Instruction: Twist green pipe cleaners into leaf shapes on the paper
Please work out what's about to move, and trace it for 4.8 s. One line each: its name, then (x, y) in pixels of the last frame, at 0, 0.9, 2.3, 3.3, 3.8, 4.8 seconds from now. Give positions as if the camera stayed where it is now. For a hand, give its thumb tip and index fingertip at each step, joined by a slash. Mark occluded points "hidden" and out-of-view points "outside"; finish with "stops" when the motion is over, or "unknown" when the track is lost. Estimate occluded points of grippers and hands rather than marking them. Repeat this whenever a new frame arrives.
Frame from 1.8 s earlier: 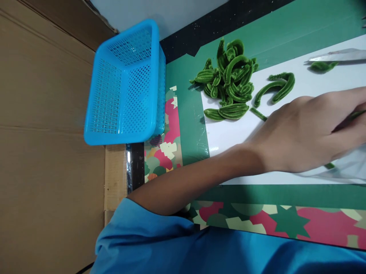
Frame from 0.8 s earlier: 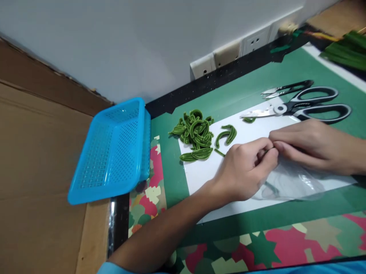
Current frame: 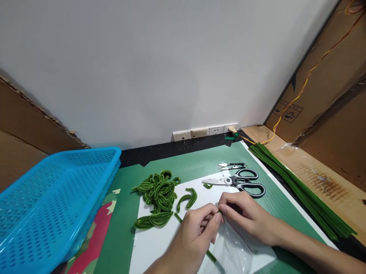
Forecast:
clear plastic zip bag: (232, 250) (233, 272) (230, 259) (226, 260) (227, 257) (230, 257)
small green pipe cleaner leaf: (218, 211) (223, 218) (224, 213) (223, 217) (221, 215) (220, 211)
left hand: (224, 216)/(217, 233) (227, 218)/(222, 237) (229, 223)/(225, 234) (229, 226)/(221, 240) (227, 223)/(224, 240) (222, 216)/(224, 227)
right hand: (220, 209)/(225, 220) (225, 209)/(233, 224) (229, 214)/(225, 214) (226, 214)/(223, 216) (228, 214)/(224, 218) (226, 211)/(219, 209)

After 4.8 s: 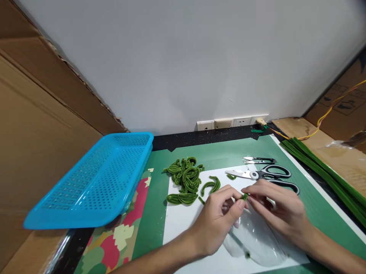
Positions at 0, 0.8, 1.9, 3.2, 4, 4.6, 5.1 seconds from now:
clear plastic zip bag: (253, 238) (255, 242) (243, 196) (245, 193) stops
small green pipe cleaner leaf: (244, 197) (217, 186) (195, 180) (191, 173) (190, 171) hidden hidden
long green pipe cleaner: hidden hidden hidden hidden (325, 151) (305, 156) (273, 180)
left hand: (248, 202)/(247, 212) (227, 187)/(228, 192) (201, 182)/(207, 187) (193, 176)/(198, 176) (190, 171)/(195, 173) (229, 219)/(232, 186) (233, 208)/(240, 204)
right hand: (250, 199)/(244, 195) (239, 225)/(236, 220) (260, 191)/(252, 185) unknown

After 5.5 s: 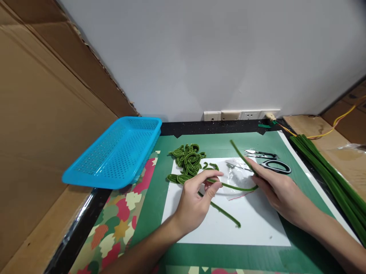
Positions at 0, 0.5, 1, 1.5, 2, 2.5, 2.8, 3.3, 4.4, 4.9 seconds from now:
long green pipe cleaner: (255, 186) (237, 186) (237, 186) (235, 179) (233, 179) (233, 178) (232, 180) (235, 177) (233, 179) (229, 181)
left hand: (220, 183)/(222, 176) (220, 179)/(216, 164) (220, 180)/(220, 177) (216, 173)/(214, 172) (217, 174)/(213, 173) (216, 174)/(212, 173) (217, 175)/(212, 174) (217, 176)/(213, 175) (216, 175)/(212, 173) (218, 177)/(215, 172)
right hand: (255, 178)/(243, 158) (260, 186)/(235, 172) (257, 187)/(235, 173) (254, 190)/(252, 186) (257, 189)/(253, 192) (260, 187)/(250, 186) (254, 194)/(251, 186) (258, 183)/(255, 178) (256, 185)/(256, 184) (249, 193)/(248, 188)

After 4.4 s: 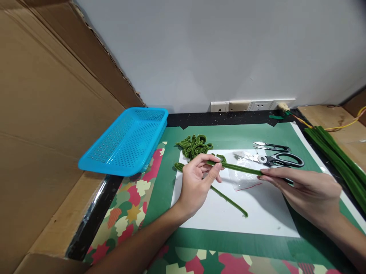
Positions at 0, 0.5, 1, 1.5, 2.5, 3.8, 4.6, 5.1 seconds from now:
long green pipe cleaner: (241, 169) (237, 171) (230, 172) (227, 169) (223, 171) (232, 168) (231, 160) (238, 167)
left hand: (223, 164)/(219, 162) (226, 166)/(223, 162) (233, 171)/(233, 172) (229, 167)/(230, 169) (239, 178)/(239, 180) (233, 176)/(227, 170) (236, 167)/(227, 167) (237, 173)/(225, 169)
right hand: (265, 175)/(265, 175) (258, 183)/(256, 178) (251, 188)/(246, 179) (251, 184)/(248, 178) (245, 190)/(244, 192) (239, 193)/(227, 181) (245, 153)/(244, 140) (249, 171)/(247, 158)

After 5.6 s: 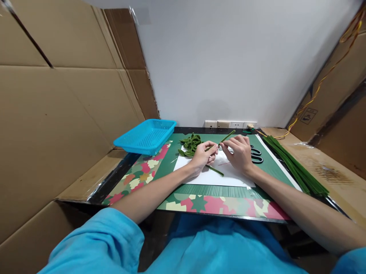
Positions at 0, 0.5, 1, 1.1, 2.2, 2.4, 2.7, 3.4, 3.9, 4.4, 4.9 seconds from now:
long green pipe cleaner: (220, 143) (219, 146) (219, 146) (219, 146) (215, 146) (217, 147) (218, 149) stops
left hand: (221, 144)/(217, 148) (222, 145)/(216, 148) (223, 146)/(217, 149) (223, 147)/(217, 149) (217, 145)/(211, 149) (219, 147)/(213, 151) (220, 149)/(214, 154) (224, 149)/(218, 152) (224, 154)/(222, 154) (223, 148)/(218, 154) (224, 151)/(217, 154)
right hand: (221, 144)/(223, 148) (219, 149)/(220, 147) (215, 154)/(215, 145) (215, 154)/(215, 146) (227, 146)/(222, 146) (225, 150)/(220, 149) (225, 151)/(221, 149) (224, 148)/(222, 152) (222, 145)/(228, 157) (225, 150)/(221, 151) (225, 151)/(219, 151)

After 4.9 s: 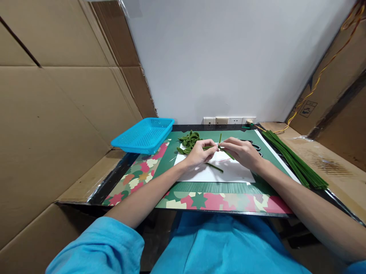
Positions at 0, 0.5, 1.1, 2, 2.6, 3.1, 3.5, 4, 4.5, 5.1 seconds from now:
left hand: (222, 148)/(216, 151) (221, 149)/(219, 153) (221, 145)/(217, 150) (218, 154)/(215, 158) (219, 143)/(214, 148) (223, 148)/(216, 152) (220, 143)/(215, 145) (221, 146)/(214, 147) (219, 143)/(215, 143) (216, 138)/(213, 143)
right hand: (224, 148)/(218, 148) (219, 145)/(222, 153) (223, 146)/(219, 148) (217, 147)/(222, 154) (216, 145)/(218, 148) (218, 146)/(218, 149) (217, 142)/(220, 145) (213, 150)/(212, 156) (213, 151)/(217, 159) (216, 144)/(221, 152)

